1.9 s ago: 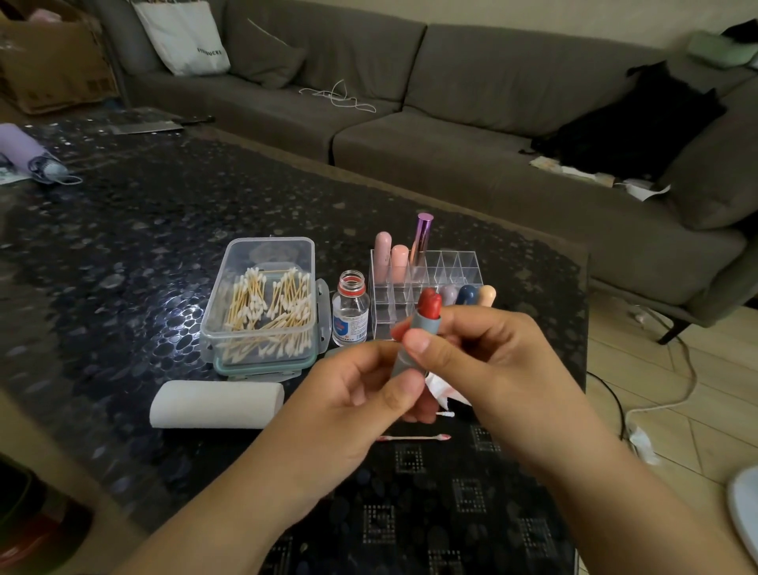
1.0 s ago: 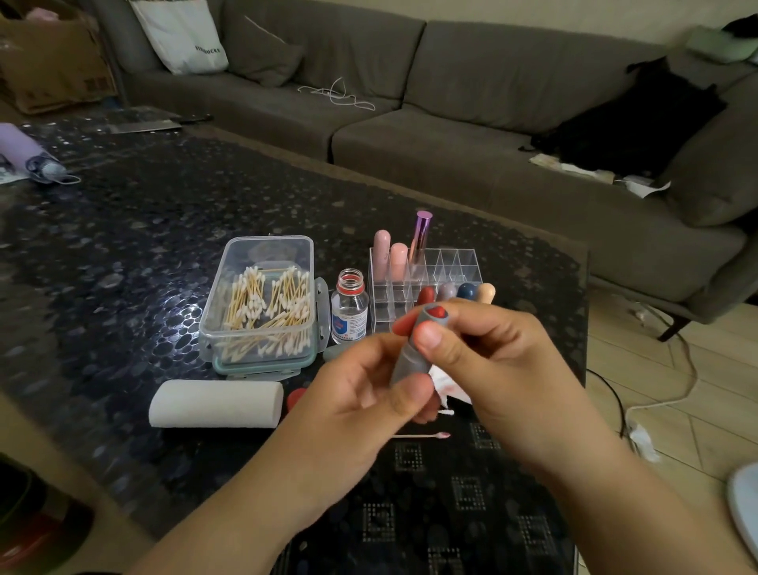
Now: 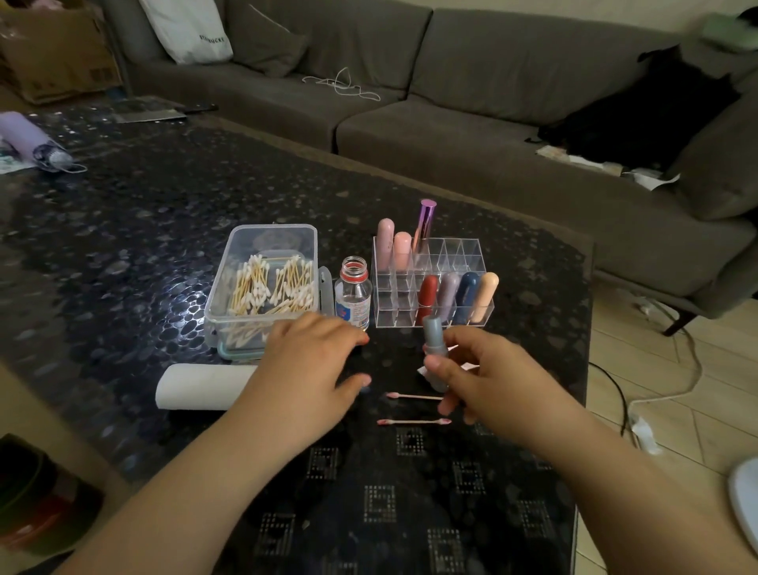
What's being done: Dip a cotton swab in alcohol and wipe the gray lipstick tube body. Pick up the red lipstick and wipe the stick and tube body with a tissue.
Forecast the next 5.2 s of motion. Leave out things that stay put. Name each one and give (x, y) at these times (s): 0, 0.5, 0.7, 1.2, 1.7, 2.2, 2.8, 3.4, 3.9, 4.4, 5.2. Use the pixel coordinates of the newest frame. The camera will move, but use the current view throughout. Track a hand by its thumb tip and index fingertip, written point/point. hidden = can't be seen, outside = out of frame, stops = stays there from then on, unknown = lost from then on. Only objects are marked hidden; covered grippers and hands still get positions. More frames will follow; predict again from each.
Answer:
gray lipstick tube: (436, 353) (430, 359) (413, 364) (414, 363) (437, 362) (422, 363) (440, 327) (443, 238) (438, 251) stops
gray lipstick cap: (340, 339) (340, 339) (340, 339) (353, 339) (381, 344) (383, 349) (448, 291) (451, 212) (441, 229) stops
red lipstick tube: (424, 312) (424, 312) (424, 312) (424, 312) (424, 312) (424, 312) (424, 312) (424, 312) (424, 312) (428, 306) (387, 360)
red lipstick cap: (429, 288) (429, 288) (429, 288) (429, 288) (429, 288) (429, 288) (429, 288) (429, 288) (429, 288) (431, 280) (414, 340)
left hand: (373, 374)/(371, 331) (333, 396)/(346, 354) (318, 375)/(329, 351) (356, 339)/(355, 305) (365, 342)/(390, 317) (371, 348)/(390, 331) (394, 330)/(390, 308) (409, 235)/(407, 220) (415, 249)/(418, 220) (423, 291)/(415, 300) (406, 362)/(401, 357)
right hand: (423, 355)/(416, 348) (418, 375)/(412, 353) (401, 383)/(394, 361) (400, 383)/(394, 365) (427, 374)/(425, 343) (405, 372)/(398, 341) (427, 330)/(433, 315) (437, 240)/(442, 226) (433, 249)/(438, 227) (421, 285)/(418, 266) (418, 326)/(415, 324)

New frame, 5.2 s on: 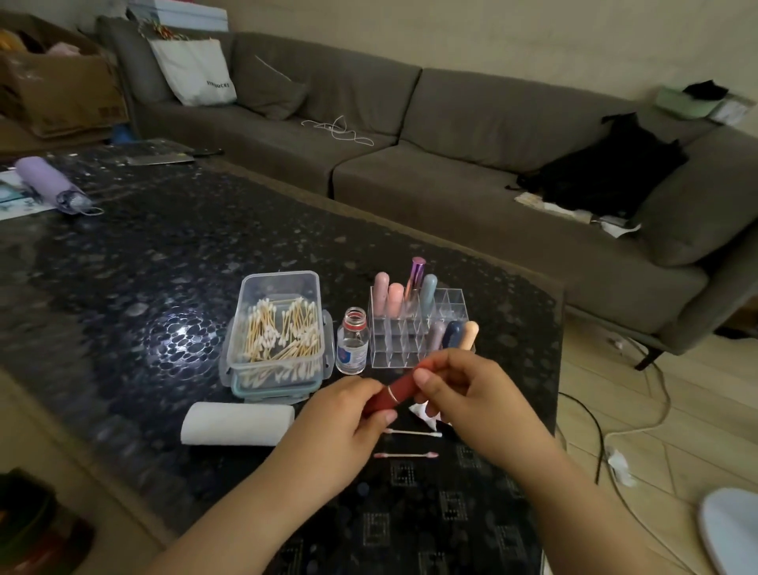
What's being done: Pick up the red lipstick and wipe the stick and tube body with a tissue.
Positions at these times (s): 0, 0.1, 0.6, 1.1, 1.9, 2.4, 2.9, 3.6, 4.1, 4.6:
red lipstick tube: (383, 401) (380, 407) (361, 391) (364, 380) (391, 388) (396, 388) (397, 390) (405, 389) (393, 369) (394, 373)
red lipstick cap: (406, 385) (404, 391) (411, 379) (387, 406) hidden hidden hidden hidden hidden hidden
left hand: (400, 405)/(396, 400) (396, 415)/(394, 405) (366, 402)/(371, 396) (360, 388)/(381, 385) (409, 410)/(407, 393) (401, 391)/(405, 404) (388, 379)/(417, 401) (417, 398)/(417, 400) (397, 380)/(404, 374) (402, 384)/(403, 377)
right hand: (410, 375)/(408, 373) (401, 385)/(399, 385) (409, 382)/(411, 374) (389, 387)/(394, 364) (402, 371)/(385, 367) (402, 364)/(391, 367) (402, 367)/(389, 371) (414, 371)/(396, 367) (453, 377)/(455, 348) (441, 392)/(439, 393)

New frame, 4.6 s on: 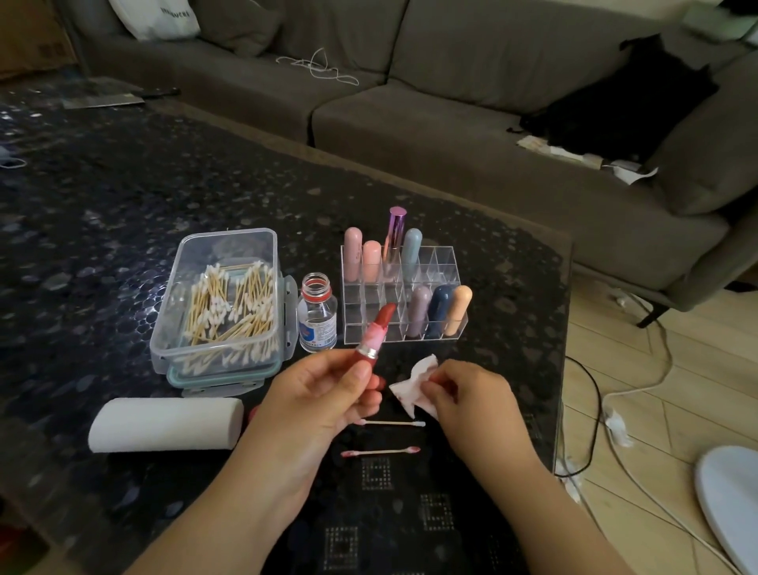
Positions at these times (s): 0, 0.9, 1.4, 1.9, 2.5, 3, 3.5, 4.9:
red lipstick tube: (367, 352) (379, 329) (386, 337) (388, 334) (391, 333) (396, 333) (401, 332) (404, 337)
stained white tissue: (416, 387) (407, 362) (410, 337) (396, 345) (386, 347) (386, 343) (390, 346) (392, 348)
left hand: (370, 372)/(376, 359) (394, 356)/(399, 340) (391, 357)/(406, 344) (399, 357)/(416, 345) (408, 368)/(414, 358) (407, 357)/(408, 354) (398, 354)/(400, 355) (404, 347)/(397, 362)
right hand: (426, 371)/(424, 371) (418, 345)/(413, 350) (420, 322)/(382, 334) (405, 341)/(376, 330) (400, 339)/(370, 333) (405, 334)/(379, 336) (407, 332)/(384, 338) (411, 329)/(384, 333)

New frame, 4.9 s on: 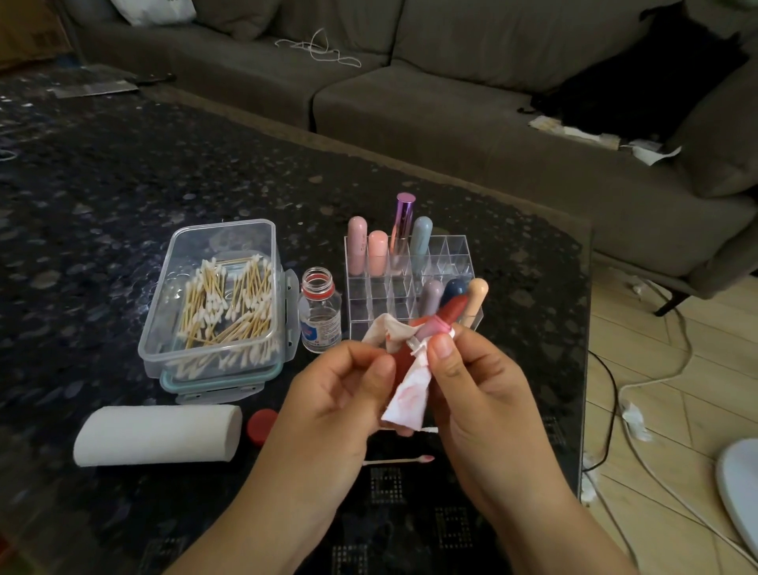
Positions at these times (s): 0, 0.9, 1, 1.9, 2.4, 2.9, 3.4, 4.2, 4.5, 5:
red lipstick tube: (418, 343) (406, 353) (403, 350) (417, 366) stops
red lipstick cap: hidden hidden hidden hidden (397, 389) (384, 384) (400, 445) (340, 534) outside (264, 558)
stained white tissue: (409, 375) (440, 378) (459, 373) (496, 402) (492, 402) (492, 406) (489, 515) outside outside (346, 574)
left hand: (417, 353)/(409, 370) (412, 382)/(428, 356) (406, 377)/(411, 343) (424, 371)/(407, 359) (417, 375)/(400, 345) (370, 374)/(383, 341) (383, 407)/(389, 392) (360, 439)/(378, 432) (348, 470)/(365, 437) (321, 399)/(354, 436)
right hand: (425, 333)/(394, 337) (436, 344)/(425, 353) (457, 339)/(453, 346) (464, 351)/(457, 354) (459, 353)/(453, 355) (468, 360)/(461, 365) (428, 423)/(438, 423) (380, 456)/(378, 460) (350, 446)/(353, 445) (350, 451)/(342, 457)

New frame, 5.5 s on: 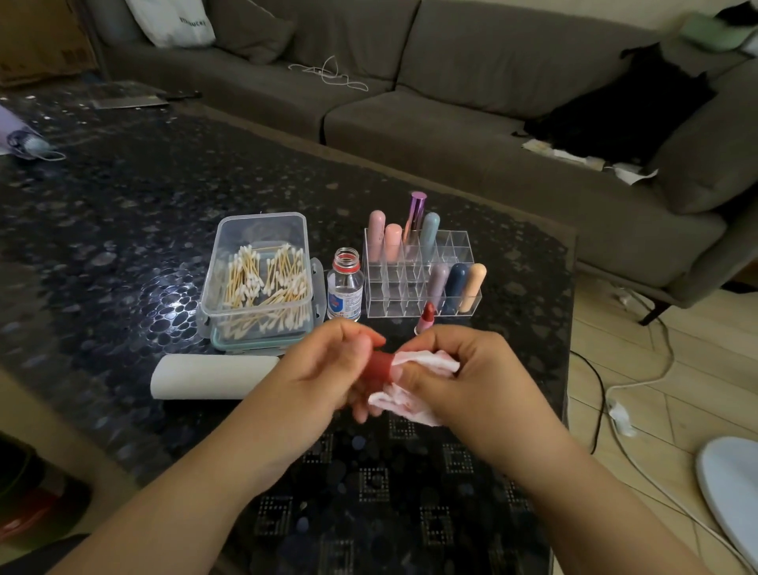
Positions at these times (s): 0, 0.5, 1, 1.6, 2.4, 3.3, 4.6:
red lipstick cap: (375, 366) (370, 364) (348, 358) (364, 361) (366, 375) stops
stained white tissue: (411, 387) (409, 389) (451, 376) (457, 359) (458, 388) stops
cotton swab with one pink tip: (406, 388) (406, 388) (406, 388) (406, 388) (411, 317) (415, 296) (406, 299)
small clear alcohol bottle: (345, 287) (345, 287) (345, 287) (345, 287) (345, 287) (347, 267) (352, 304)
left hand: (378, 332)/(390, 356) (370, 342)/(379, 360) (359, 363)/(370, 344) (363, 405)/(369, 371) (333, 332)/(310, 300) (368, 278)/(337, 256) (374, 325)/(359, 281)
right hand: (384, 369)/(385, 371) (382, 370)/(382, 376) (441, 355)/(438, 347) (432, 363)/(446, 344) (410, 327)/(409, 330) (417, 291)/(413, 290) (411, 296)/(402, 297)

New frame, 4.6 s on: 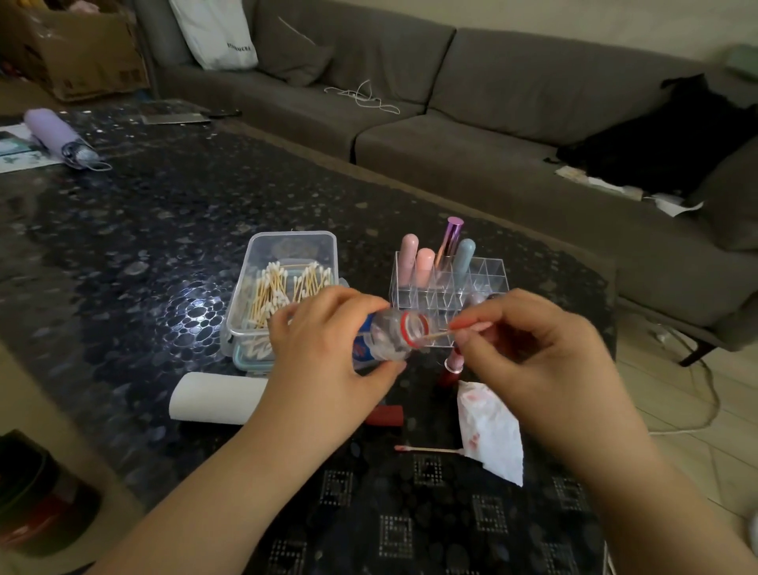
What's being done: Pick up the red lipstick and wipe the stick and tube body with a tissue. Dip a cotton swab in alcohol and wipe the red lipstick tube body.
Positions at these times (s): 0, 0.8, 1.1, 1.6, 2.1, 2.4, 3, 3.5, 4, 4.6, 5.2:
red lipstick tube: (452, 366) (452, 366) (452, 366) (452, 366) (505, 347) (453, 330) (423, 318) (433, 319) (446, 322) (450, 322) (443, 324)
cotton swab with one pink tip: (443, 333) (501, 376) (527, 380) (551, 385) (581, 367) (546, 343) (519, 305) (519, 307) (523, 318) (524, 316) (510, 330)
small clear alcohol bottle: (385, 336) (389, 345) (394, 321) stops
left hand: (407, 360)/(393, 310) (402, 359)/(370, 287) (440, 382)/(435, 356) (457, 366)/(451, 354) (505, 374)/(509, 350) (466, 364)/(472, 330) (434, 329)/(442, 329) (440, 349)/(453, 339) (453, 355)/(475, 336) (473, 343)/(471, 339) (478, 350)/(455, 346)
right hand: (452, 332)/(443, 333) (499, 376)/(499, 372) (526, 380)/(529, 378) (543, 388)/(549, 385) (593, 392)/(588, 380) (535, 352)/(534, 353) (496, 315)/(496, 321) (498, 323)/(496, 331) (509, 333)/(498, 323) (513, 328)/(499, 323) (497, 342)/(492, 344)

